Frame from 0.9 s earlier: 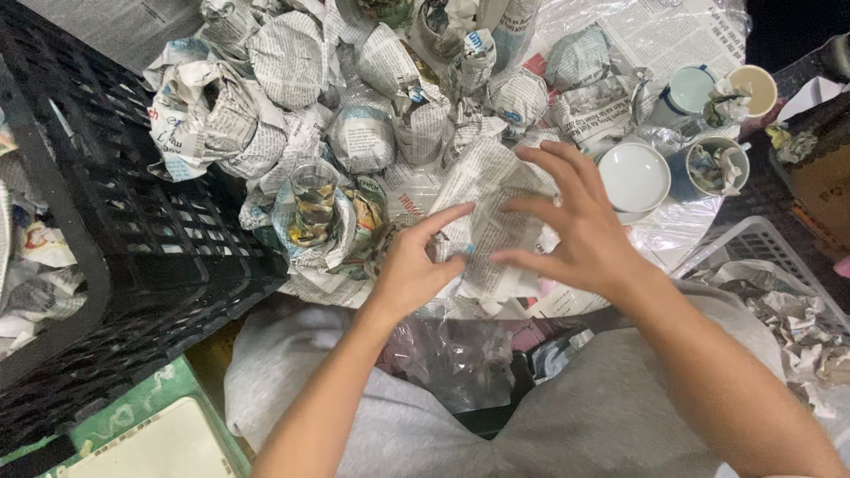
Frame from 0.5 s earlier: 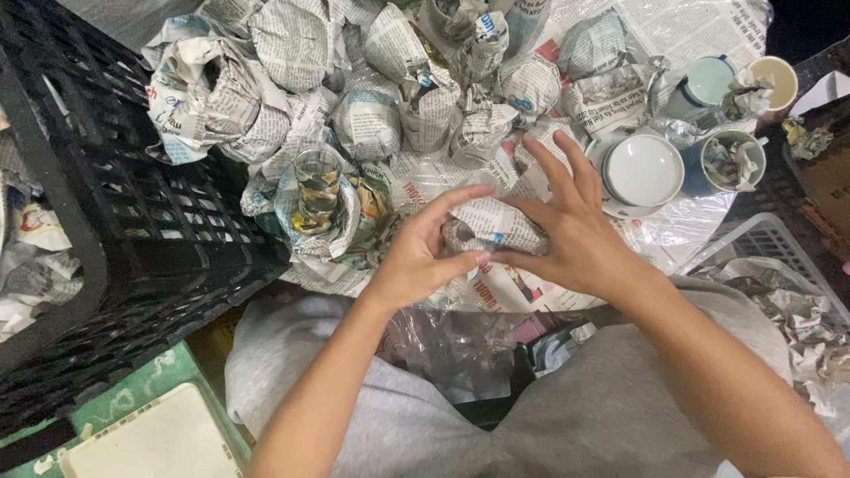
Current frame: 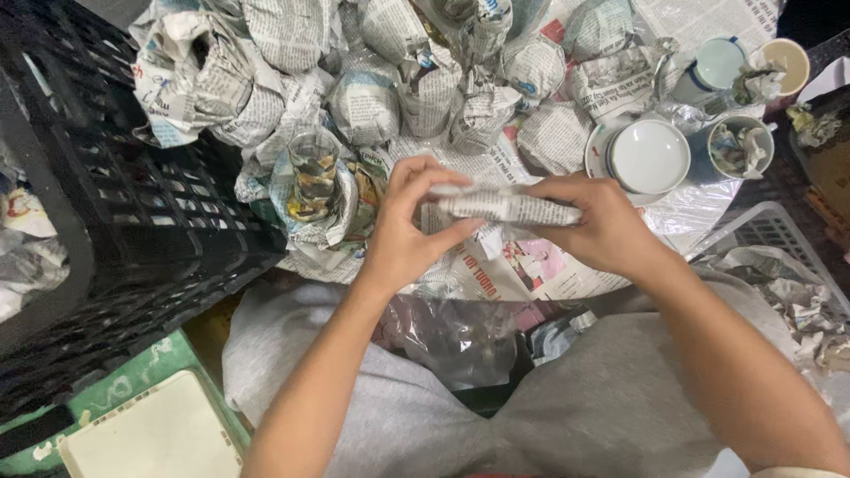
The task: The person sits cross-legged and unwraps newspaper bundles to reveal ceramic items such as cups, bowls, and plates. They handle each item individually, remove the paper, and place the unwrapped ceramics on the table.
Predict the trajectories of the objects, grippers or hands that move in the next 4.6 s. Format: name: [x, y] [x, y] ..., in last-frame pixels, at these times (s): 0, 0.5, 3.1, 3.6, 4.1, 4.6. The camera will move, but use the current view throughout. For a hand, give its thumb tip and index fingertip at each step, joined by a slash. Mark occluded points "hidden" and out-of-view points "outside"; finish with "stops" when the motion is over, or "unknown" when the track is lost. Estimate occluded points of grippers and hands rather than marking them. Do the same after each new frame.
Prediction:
small cream and red ceramic cup: hidden [501, 209] [503, 197] [515, 209] [520, 205] [539, 208]
newspaper wrapping sheet with blue mark: [505, 208] [514, 246] hidden hidden hidden hidden
left hand: [476, 227]/[467, 183] [495, 266]/[494, 193] [508, 238]/[497, 166] [526, 243]/[506, 163] [529, 243]/[506, 156] [543, 248]/[521, 154]

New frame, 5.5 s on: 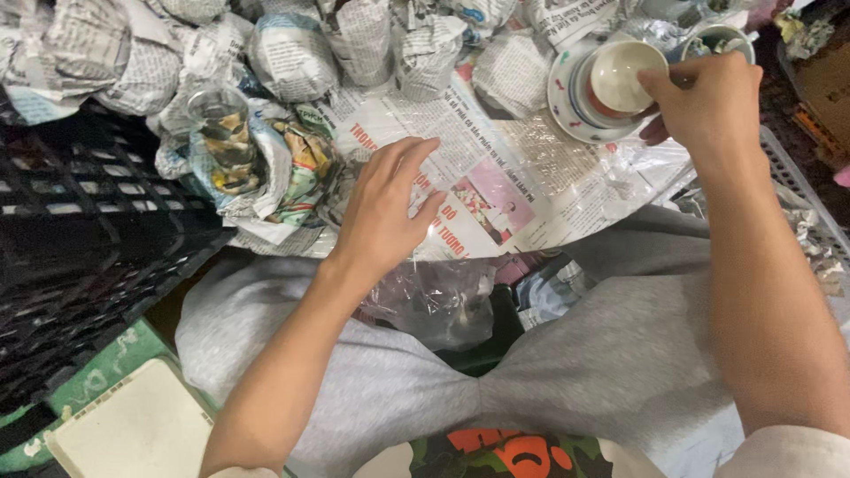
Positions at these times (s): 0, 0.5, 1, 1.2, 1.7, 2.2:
round newspaper-wrapped bundle: [513, 73] [513, 73] [495, 76] [495, 79] [485, 95] [471, 127]
left hand: [439, 196]/[432, 141] [444, 192]/[439, 142] [448, 193]/[441, 134] [447, 194]/[442, 136] [453, 187]/[446, 128] [460, 181]/[436, 127]
right hand: [644, 70]/[653, 85] [567, 96]/[590, 62] [508, 115]/[503, 20] [509, 125]/[503, 28] [505, 134]/[485, 41] [498, 146]/[488, 103]

